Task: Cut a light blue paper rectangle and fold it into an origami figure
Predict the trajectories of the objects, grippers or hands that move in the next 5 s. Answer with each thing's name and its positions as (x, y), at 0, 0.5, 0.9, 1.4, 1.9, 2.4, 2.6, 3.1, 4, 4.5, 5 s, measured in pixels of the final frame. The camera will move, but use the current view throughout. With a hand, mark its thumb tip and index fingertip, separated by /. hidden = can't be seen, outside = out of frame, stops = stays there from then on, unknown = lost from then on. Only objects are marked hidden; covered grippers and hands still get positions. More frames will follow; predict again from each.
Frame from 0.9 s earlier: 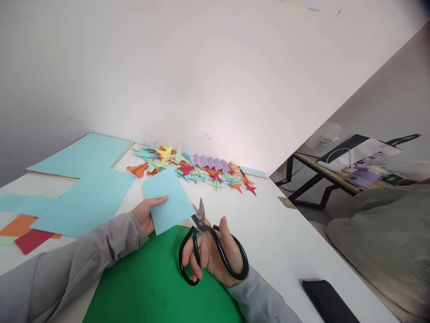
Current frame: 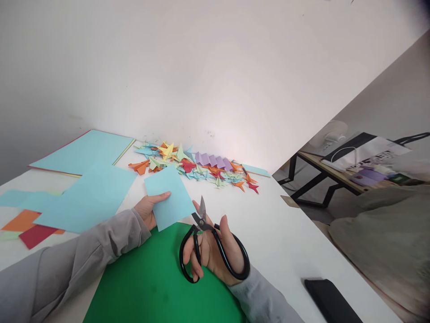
black-handled scissors: (208, 233) (209, 230) (214, 227) (210, 228) (209, 231) (208, 234) (208, 234) (208, 233) (207, 237) stops
left hand: (172, 194)/(172, 187) (173, 194)/(169, 185) (172, 192)/(173, 187) (169, 191)/(174, 187) (174, 196)/(176, 190) (174, 193)/(171, 184) (174, 193)/(171, 184) (174, 193)/(172, 187) (176, 197)/(174, 188) (176, 196)/(173, 188) (179, 201)/(177, 192)
right hand: (223, 212)/(190, 205) (226, 208)/(189, 202) (225, 209)/(203, 219) (224, 208)/(192, 213) (225, 209)/(189, 203) (223, 212)/(190, 204) (224, 211)/(191, 202) (227, 211)/(192, 201) (220, 213)/(182, 214) (226, 212)/(190, 205) (221, 213)/(182, 212)

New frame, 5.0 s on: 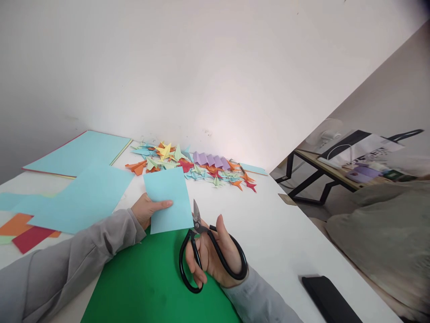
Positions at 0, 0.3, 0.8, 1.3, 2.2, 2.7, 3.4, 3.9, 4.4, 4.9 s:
black-handled scissors: (204, 236) (206, 234) (205, 235) (206, 234) (207, 235) (209, 234) (215, 233) (214, 233) stops
light blue paper rectangle: (169, 199) (168, 198) (171, 203) (168, 200) (169, 201) (173, 206) (174, 212) stops
right hand: (218, 212)/(179, 212) (223, 212)/(185, 206) (219, 212)/(179, 214) (223, 212)/(184, 208) (219, 213)/(182, 218) (218, 210)/(180, 222) (224, 209)/(189, 209) (224, 209)/(190, 208) (226, 209)/(189, 205) (221, 209)/(187, 208)

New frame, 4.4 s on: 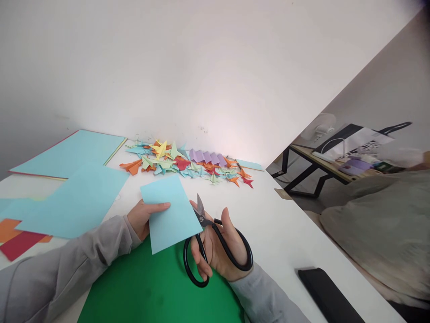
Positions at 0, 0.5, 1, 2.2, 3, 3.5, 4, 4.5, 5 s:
light blue paper rectangle: (170, 212) (170, 215) (170, 213) (173, 221) (172, 227) (174, 231) (178, 241) (178, 240) (180, 237)
left hand: (173, 203)/(173, 194) (175, 207)/(175, 197) (175, 205)/(175, 197) (173, 205)/(176, 196) (175, 210)/(179, 201) (178, 213)/(181, 202) (172, 207)/(180, 210) (175, 212)/(179, 206) (175, 209)/(179, 204)
right hand: (223, 207)/(186, 204) (218, 207)/(183, 207) (221, 207)/(187, 201) (221, 207)/(183, 207) (220, 208)/(181, 212) (221, 206)/(185, 207) (224, 208)/(182, 216) (223, 207)/(182, 214) (226, 205)/(184, 210)

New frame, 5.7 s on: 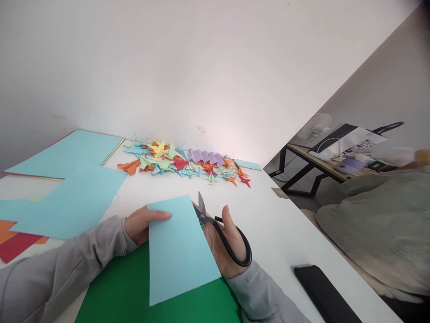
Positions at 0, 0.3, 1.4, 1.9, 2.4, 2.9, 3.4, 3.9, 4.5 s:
black-handled scissors: (210, 225) (209, 225) (228, 202) (228, 203) (232, 206) stops
light blue paper rectangle: (179, 246) (178, 253) (180, 231) (179, 232) (190, 232) (186, 228) (182, 219) (179, 201) (175, 196)
light blue paper rectangle: hidden hidden hidden hidden (160, 224) (92, 195) (99, 195) stops
left hand: (174, 214)/(179, 209) (175, 220)/(181, 216) (173, 209)/(175, 202) (173, 218)/(171, 208) (166, 209)/(165, 210) (95, 180)/(90, 159) (170, 205)/(174, 199) (155, 203)/(166, 190) (159, 198)/(161, 205)
right hand: (223, 204)/(188, 207) (222, 204)/(187, 206) (220, 203)/(230, 196) (226, 203)/(228, 198) (202, 208)/(203, 221) (196, 205)/(197, 215) (188, 192)/(188, 196) (197, 199)/(196, 195) (192, 207)/(186, 201)

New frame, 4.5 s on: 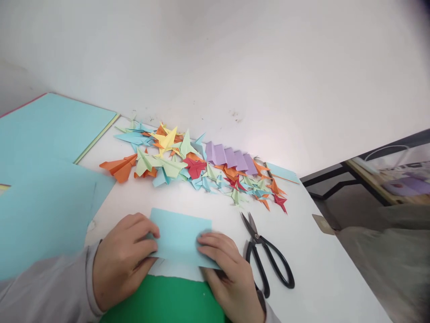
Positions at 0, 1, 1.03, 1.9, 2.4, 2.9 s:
left hand: (153, 246)/(156, 256) (175, 285)/(187, 264) (181, 292)/(190, 266) (185, 299)/(190, 249) stops
right hand: (206, 258)/(198, 251) (209, 242)/(216, 225) (209, 242)/(216, 225) (204, 257)/(203, 241) stops

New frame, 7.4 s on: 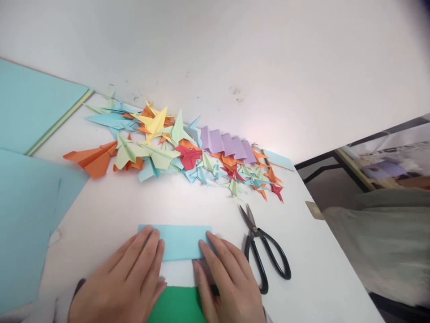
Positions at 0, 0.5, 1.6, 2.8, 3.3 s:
left hand: (160, 275)/(164, 247) (159, 275)/(165, 253) (165, 277)/(174, 250) (167, 278)/(175, 249) (172, 278)/(183, 252)
right hand: (200, 264)/(201, 244) (199, 263)/(203, 239) (175, 296)/(188, 240) (180, 281)/(182, 245) (179, 284)/(182, 248)

